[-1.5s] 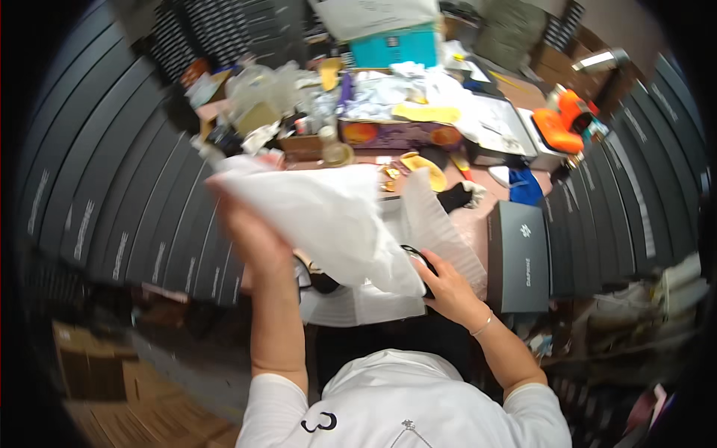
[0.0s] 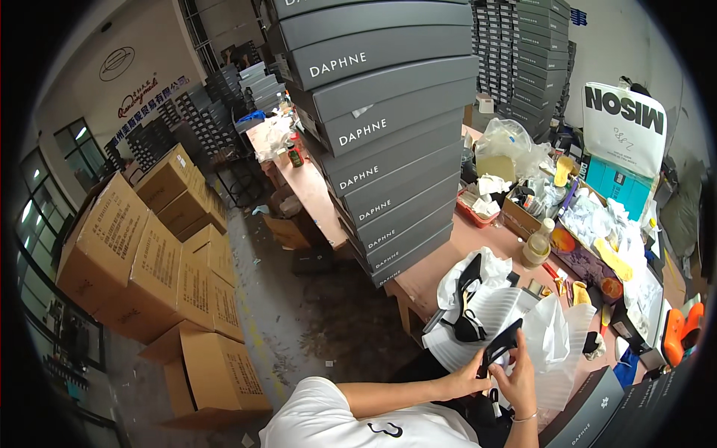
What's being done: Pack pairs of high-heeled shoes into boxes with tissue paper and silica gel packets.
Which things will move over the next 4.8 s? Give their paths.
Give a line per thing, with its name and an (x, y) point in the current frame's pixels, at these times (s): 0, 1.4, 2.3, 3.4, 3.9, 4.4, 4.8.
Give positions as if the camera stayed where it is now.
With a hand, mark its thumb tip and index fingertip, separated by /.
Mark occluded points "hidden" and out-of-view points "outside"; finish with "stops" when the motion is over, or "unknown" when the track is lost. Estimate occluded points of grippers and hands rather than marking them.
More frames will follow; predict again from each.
black high-heeled shoe: (500, 345) (476, 339) (452, 368) (444, 360) (449, 382) (472, 361) (453, 368)
white toe insert: hidden (515, 342) (515, 342) (515, 342) (515, 342) (485, 345) (461, 350)
left hand: (492, 382)/(494, 346) (455, 312)/(480, 330) (464, 306)/(471, 307) (461, 319)/(472, 318) (455, 328)/(473, 332) (461, 338)/(479, 350) (457, 357)/(462, 360)
right hand: (492, 370)/(522, 333) (509, 356)/(512, 346) (441, 337)/(448, 337) (440, 391)/(435, 371) (485, 374)/(490, 358) (475, 369)/(479, 353) (498, 360)/(506, 351)

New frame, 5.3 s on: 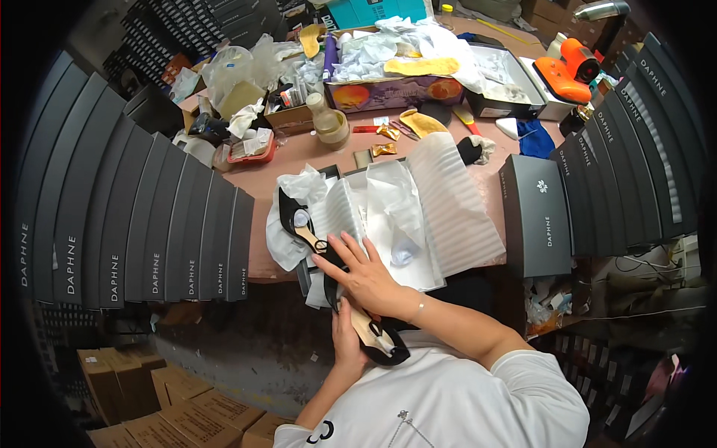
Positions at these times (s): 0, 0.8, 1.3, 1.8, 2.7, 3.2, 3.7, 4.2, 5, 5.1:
black high-heeled shoe: (365, 323) (357, 304) (349, 275) (409, 187) (386, 239) (478, 210) (520, 246) stops
black high-heeled shoe: (301, 226) (301, 226) (301, 226) (312, 236) (346, 260) (367, 262) (440, 301) (524, 225) (479, 297) (467, 284)
white translucent shoe bag: (392, 207) (392, 207) (392, 207) (392, 207) (392, 207) (392, 207) (392, 207) (419, 150) (437, 179) (429, 179)
white toe insert: (349, 277) (351, 270) (353, 235) hidden hidden hidden hidden hidden hidden hidden
small tissue paper wad: (403, 253) (354, 278) (351, 245) hidden hidden hidden hidden hidden hidden hidden
left hand: (341, 298)/(356, 292) (352, 290)/(365, 286) (340, 265)/(374, 265) (316, 248)/(321, 239) (356, 266)/(359, 254) (352, 240)/(371, 240) (397, 255)/(399, 236) (403, 99)/(407, 96) (399, 228)/(399, 209) (399, 265)/(401, 243)
right hand: (348, 276)/(326, 251) (361, 286)/(359, 273) (382, 265)/(370, 216) (398, 228)/(394, 217) (391, 267)/(381, 265) (471, 215)/(484, 214) (467, 310)/(430, 289) (554, 261)/(525, 238) (525, 303)/(494, 293) (489, 271)/(466, 268)

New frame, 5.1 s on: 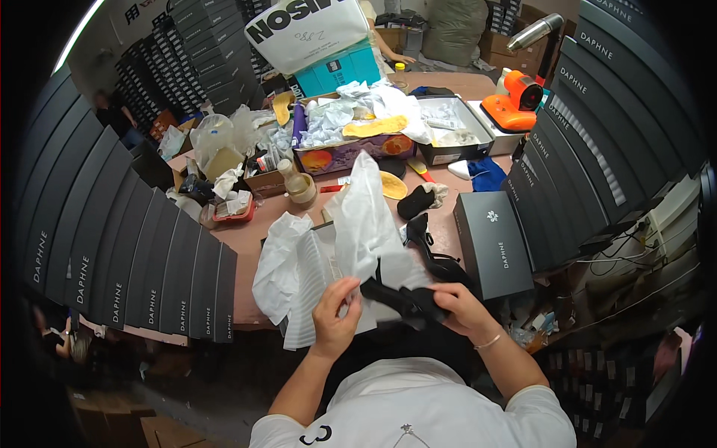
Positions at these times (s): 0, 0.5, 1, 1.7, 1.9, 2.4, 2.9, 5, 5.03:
black high-heeled shoe: (437, 258) (437, 258) (436, 255) (435, 254) (384, 322) (371, 261) (332, 294) (380, 251) (386, 251)
black high-heeled shoe: (406, 302) (394, 310) (398, 242) (495, 228) stops
white translucent shoe bag: (367, 224) (352, 244) (411, 235) (499, 232) stops
white translucent shoe bag: (278, 267) (278, 267) (278, 267) (278, 267) (278, 267) (279, 259) (296, 276) (382, 258) (389, 258)
left hand: (357, 300)/(354, 280) (330, 284)/(334, 268) (427, 373)/(447, 356) (429, 240)/(433, 237) (411, 304)/(411, 307) (284, 212)/(278, 221) (267, 322)/(255, 305) (349, 321)/(344, 304) (346, 306)/(344, 291)
right hand: (435, 294)/(417, 295) (424, 312)/(408, 301) (401, 282)/(404, 256) (494, 322)/(481, 300) (445, 290)/(413, 280) (419, 315)/(393, 280) (350, 312)/(333, 285) (377, 283)/(370, 269) (384, 284)/(377, 268)

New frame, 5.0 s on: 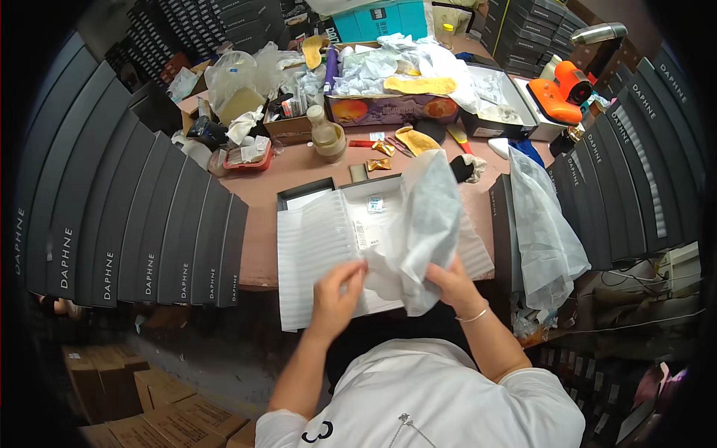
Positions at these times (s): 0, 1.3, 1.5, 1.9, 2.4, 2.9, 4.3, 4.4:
black high-heeled shoe: (542, 226) (542, 226) (538, 221) (575, 182) (346, 303) (341, 287) hidden hidden
white translucent shoe bag: (544, 233) (544, 233) (540, 225) (578, 187) (329, 314) (341, 288) hidden hidden
white translucent shoe bag: (423, 233) (395, 283) (395, 283) (395, 283) hidden hidden hidden hidden
dark gray DAPHNE shoebox lid: (308, 230) (308, 230) (308, 230) (308, 230) (308, 230) (308, 230) (309, 214) (386, 229)
white ribbed packing sheet: (470, 244) (411, 239) (407, 222) (424, 225) (424, 225) (424, 225) (424, 225) hidden
left hand: (371, 282)/(369, 265) (387, 272)/(382, 261) (390, 260)/(383, 248) (405, 223)/(404, 219) (335, 331)/(330, 312) (293, 282)/(269, 235) (290, 288)/(298, 268) (328, 294)/(329, 273)
right hand: (421, 265)/(412, 245) (573, 260)/(574, 224) (558, 269)/(560, 238) (582, 157)/(579, 139) (330, 413)/(316, 414) (409, 327)/(385, 279) (398, 243)/(396, 210) (425, 225)/(421, 200)

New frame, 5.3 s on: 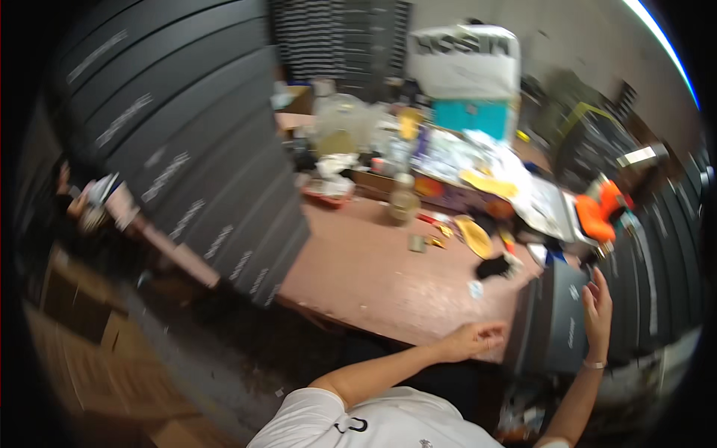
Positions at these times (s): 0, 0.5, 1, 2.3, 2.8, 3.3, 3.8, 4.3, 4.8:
dark gray shoebox base: (544, 327) (549, 321) (554, 315) stops
dark gray shoebox base: hidden (80, 72) (400, 7) (433, 303) stops
dark gray DAPHNE shoebox lid: hidden hidden outside (350, 299) stops
white ribbed packing sheet: hidden hidden hidden (438, 298) (378, 297) (375, 295) (392, 287) (416, 294) (425, 296)
shoe wrapped in white bag: hidden hidden hidden hidden (432, 279) (416, 290) (482, 295) (484, 307) (484, 307)
left hand: (497, 339)/(502, 325) (410, 316)/(415, 306) (370, 280)/(383, 250) (345, 311)/(341, 298) (410, 324)/(417, 317) (392, 331)/(391, 308) (431, 281)/(434, 260) (413, 326)/(407, 319) (423, 333)/(420, 321)

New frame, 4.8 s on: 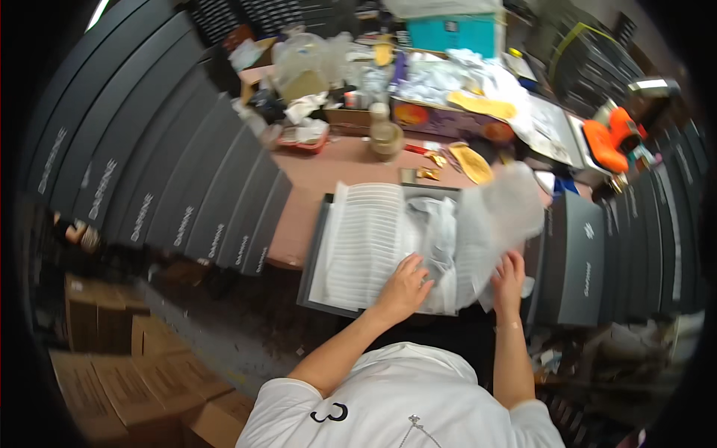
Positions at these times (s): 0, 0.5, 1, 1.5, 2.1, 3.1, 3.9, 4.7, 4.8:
white ribbed packing sheet: (426, 241) (459, 235) (403, 253) (462, 265) stops
black high-heeled shoe: (439, 237) (439, 237) (433, 232) (427, 211) (386, 240) (433, 222) (530, 208) (400, 293) (392, 289)
white translucent shoe bag: (439, 246) (439, 246) (433, 239) (429, 216) (394, 251) (424, 220) (443, 173) (431, 202) (431, 202)
left hand: (426, 284)/(422, 269) (404, 240)/(401, 238) (395, 252)/(388, 239) (400, 260)/(399, 246) (392, 240)/(401, 225) (359, 157)/(374, 163) (430, 223)/(423, 218) (370, 265)/(406, 281) (365, 264)/(399, 279)
right hand: (501, 264)/(500, 257) (469, 239)/(470, 212) (465, 246)/(460, 241) (437, 214)/(438, 180) (431, 304)/(423, 276) (462, 286)/(456, 262) (526, 272)/(540, 244) (401, 288)/(392, 277) (399, 290)/(390, 281)

